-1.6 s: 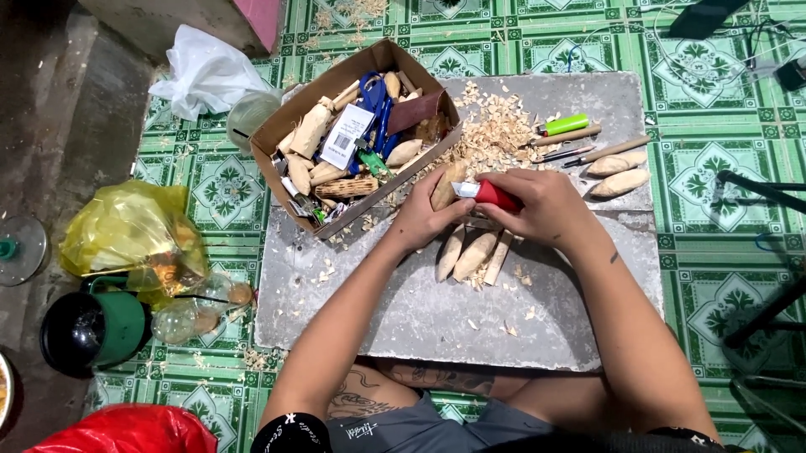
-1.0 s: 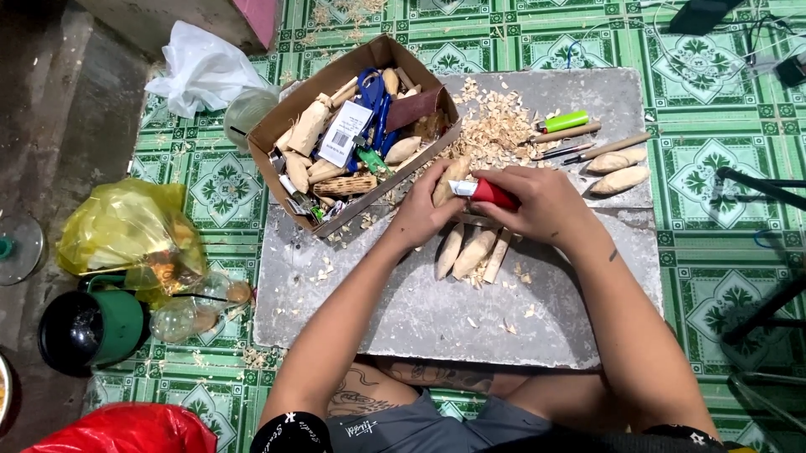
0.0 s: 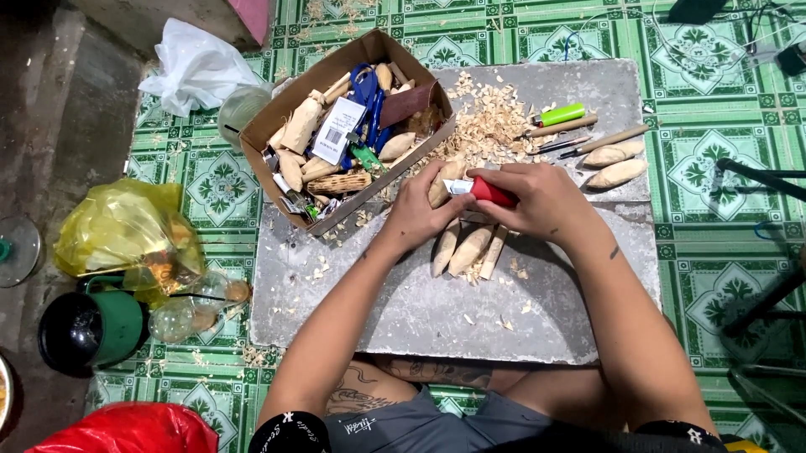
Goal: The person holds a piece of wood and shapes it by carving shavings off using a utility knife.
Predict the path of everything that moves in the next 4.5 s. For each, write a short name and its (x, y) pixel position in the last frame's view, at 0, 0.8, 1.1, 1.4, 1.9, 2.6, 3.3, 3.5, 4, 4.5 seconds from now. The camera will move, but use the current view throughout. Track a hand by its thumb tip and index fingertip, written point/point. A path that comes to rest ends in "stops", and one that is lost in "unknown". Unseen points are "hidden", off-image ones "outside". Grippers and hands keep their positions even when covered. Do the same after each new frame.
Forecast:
left hand: (476, 201)/(462, 180) (474, 194)/(456, 182) (481, 195)/(460, 180) (475, 184)/(451, 187) (451, 179)/(454, 171) (469, 203)/(462, 183) (483, 218)/(459, 203) (487, 216)/(458, 205) (473, 198)/(449, 204) (461, 184)/(445, 193)
right hand: (476, 202)/(472, 178) (482, 200)/(478, 173) (483, 200)/(477, 172) (482, 192)/(479, 162) (485, 190)/(483, 161) (479, 203)/(476, 176) (481, 215)/(472, 191) (482, 211)/(472, 185) (482, 198)/(478, 177) (483, 192)/(477, 162)

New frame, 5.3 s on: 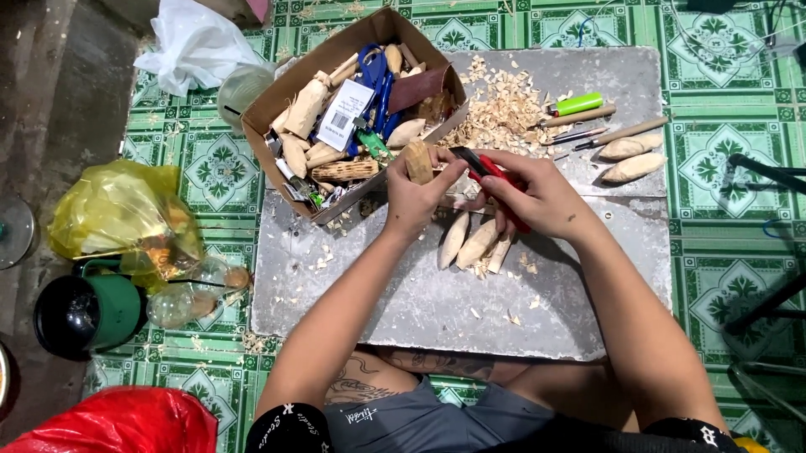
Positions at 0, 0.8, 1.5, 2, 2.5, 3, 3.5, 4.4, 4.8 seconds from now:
tapered piece of wood: (418, 164) (408, 163) (404, 162) (408, 163) (444, 166) (455, 175) stops
red utility knife: (492, 177) (494, 163) (496, 163) (504, 150) (505, 163) (498, 185) stops
left hand: (463, 162)/(433, 170) (452, 152)/(431, 169) (440, 145)/(424, 166) (447, 151)/(426, 164) (478, 186)/(457, 164) (496, 212)/(474, 191) (497, 206)/(473, 187) (492, 194)/(456, 189) (498, 200)/(465, 187)
right hand: (488, 180)/(464, 155) (503, 173)/(486, 146) (508, 179)/(486, 146) (511, 163)/(497, 136) (502, 177)/(495, 142) (494, 196)/(487, 167) stops

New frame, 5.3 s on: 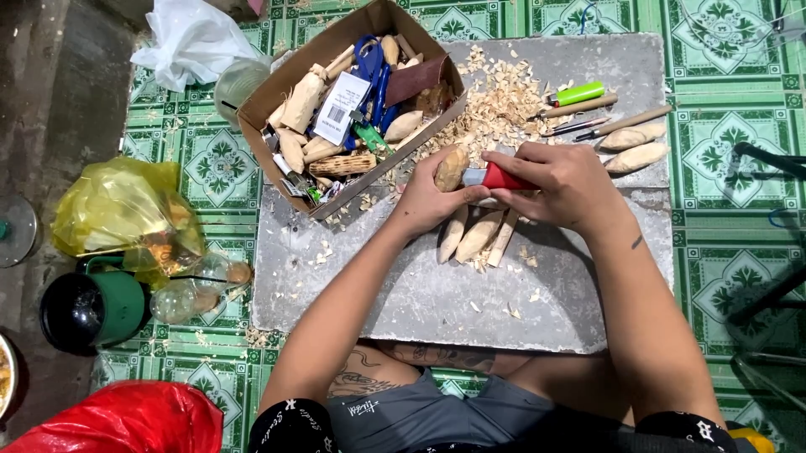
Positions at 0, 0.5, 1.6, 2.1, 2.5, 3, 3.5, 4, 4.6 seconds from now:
red utility knife: (500, 177) (500, 181) (499, 176) (498, 176) (496, 174) (494, 172) (492, 170) (492, 168) (496, 161)
left hand: (499, 196)/(469, 181) (495, 204)/(475, 191) (489, 187)/(464, 164) (494, 191)/(458, 181) (494, 189)/(453, 183) (489, 185)/(451, 182) (488, 180)/(449, 179) (484, 177)/(446, 178) (480, 170)/(449, 177)
right hand: (497, 189)/(490, 162) (492, 192)/(482, 166) (496, 189)/(490, 161) (495, 189)/(490, 163) (492, 186)/(490, 162) (490, 185)/(489, 157) (488, 184)/(486, 154) (489, 180)/(488, 151) (490, 174)/(490, 145)

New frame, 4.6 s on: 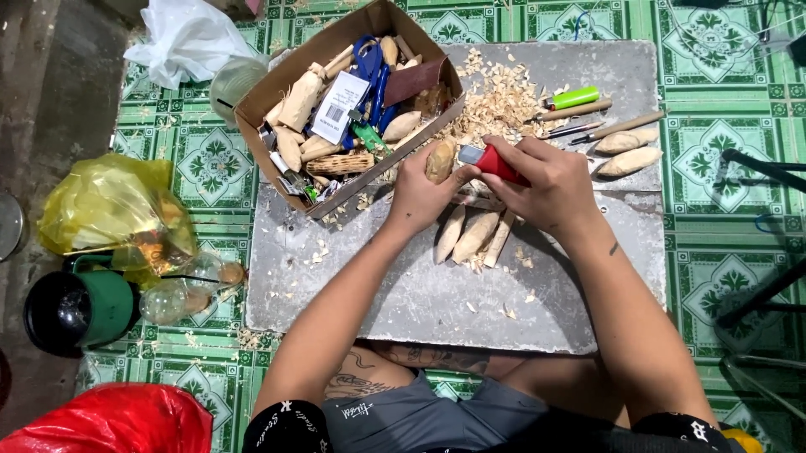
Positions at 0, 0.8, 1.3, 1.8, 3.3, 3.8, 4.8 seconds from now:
red utility knife: (494, 162) (493, 176) (492, 176) (491, 173) (496, 176) stops
left hand: (478, 171)/(447, 177) (485, 184)/(460, 163) (480, 185)/(459, 168) (486, 183)/(461, 174) (494, 189)/(467, 175) (491, 184)/(466, 169) (489, 187)/(468, 180)
right hand: (487, 175)/(488, 146) (489, 187)/(483, 160) (488, 188)/(483, 160) (488, 187)/(484, 158) (490, 186)/(485, 158) (490, 186)/(486, 159) (479, 188)/(474, 161)

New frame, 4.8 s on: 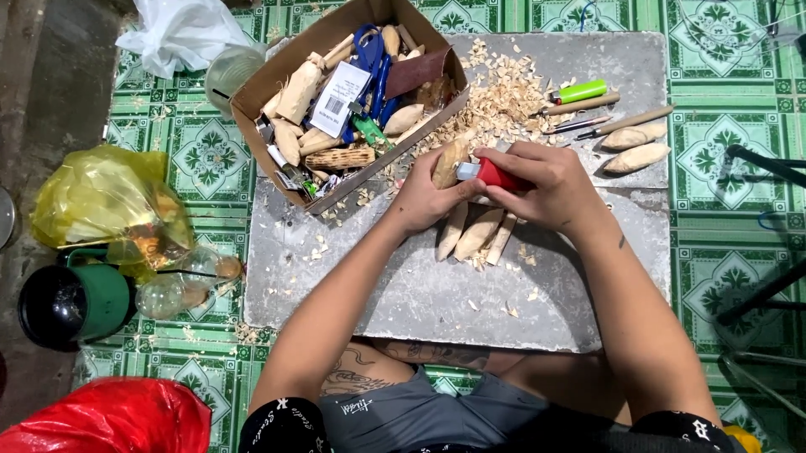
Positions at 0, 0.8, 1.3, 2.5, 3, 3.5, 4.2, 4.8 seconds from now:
left hand: (493, 183)/(471, 175) (491, 173)/(454, 175) (488, 169)/(457, 165) (497, 187)/(466, 179) (497, 199)/(463, 187) (502, 194)/(470, 175) (492, 187)/(457, 181) (493, 184)/(463, 172)
right hand: (483, 184)/(478, 156) (491, 177)/(489, 148) (493, 173)/(494, 144) (499, 182)/(495, 155) (495, 189)/(489, 164) (497, 187)/(492, 161) (498, 186)/(496, 161) (495, 182)/(493, 155)

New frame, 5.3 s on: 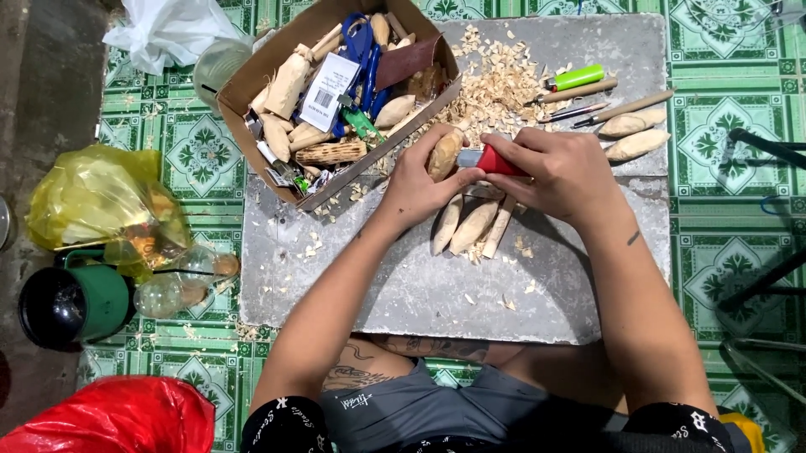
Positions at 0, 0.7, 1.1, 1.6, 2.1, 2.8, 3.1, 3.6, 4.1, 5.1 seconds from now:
left hand: (483, 173)/(463, 146) (480, 175)/(442, 174) (478, 169)/(441, 173) (481, 170)/(444, 165) (481, 178)/(453, 159) (482, 180)/(449, 171) (485, 167)/(446, 178) (484, 180)/(454, 164) (485, 185)/(449, 175) (488, 178)/(456, 164)

